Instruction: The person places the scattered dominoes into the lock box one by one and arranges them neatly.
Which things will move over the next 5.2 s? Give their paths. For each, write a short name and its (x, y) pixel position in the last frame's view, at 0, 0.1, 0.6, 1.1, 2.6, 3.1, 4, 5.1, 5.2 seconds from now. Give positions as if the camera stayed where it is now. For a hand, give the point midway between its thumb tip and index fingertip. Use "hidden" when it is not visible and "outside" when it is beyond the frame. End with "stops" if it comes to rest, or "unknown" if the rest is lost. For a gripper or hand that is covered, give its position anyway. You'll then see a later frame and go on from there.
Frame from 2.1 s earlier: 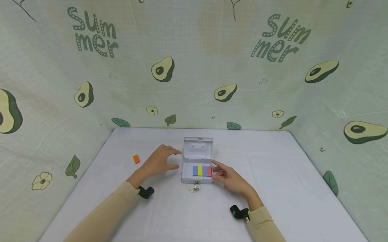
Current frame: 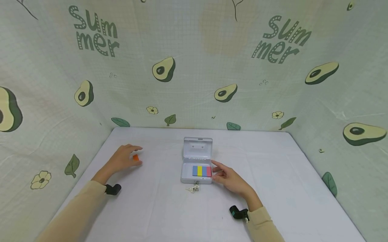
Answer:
orange domino: (136, 159) (136, 159) (136, 159) (136, 158) (137, 160) (142, 158) (151, 159) (165, 162) (166, 163)
left hand: (140, 157) (139, 158) (136, 160) (135, 161) (136, 162) (140, 161) (151, 160) (166, 164) (167, 165)

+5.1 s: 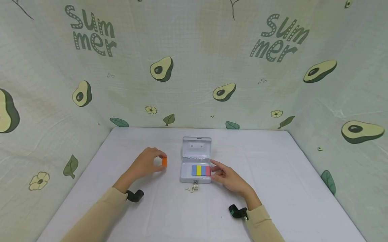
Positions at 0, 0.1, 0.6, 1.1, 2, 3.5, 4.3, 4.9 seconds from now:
orange domino: (164, 162) (165, 163) (170, 164) (177, 165) (187, 167) stops
left hand: (165, 164) (166, 165) (171, 167) (178, 168) (188, 170) (191, 172) stops

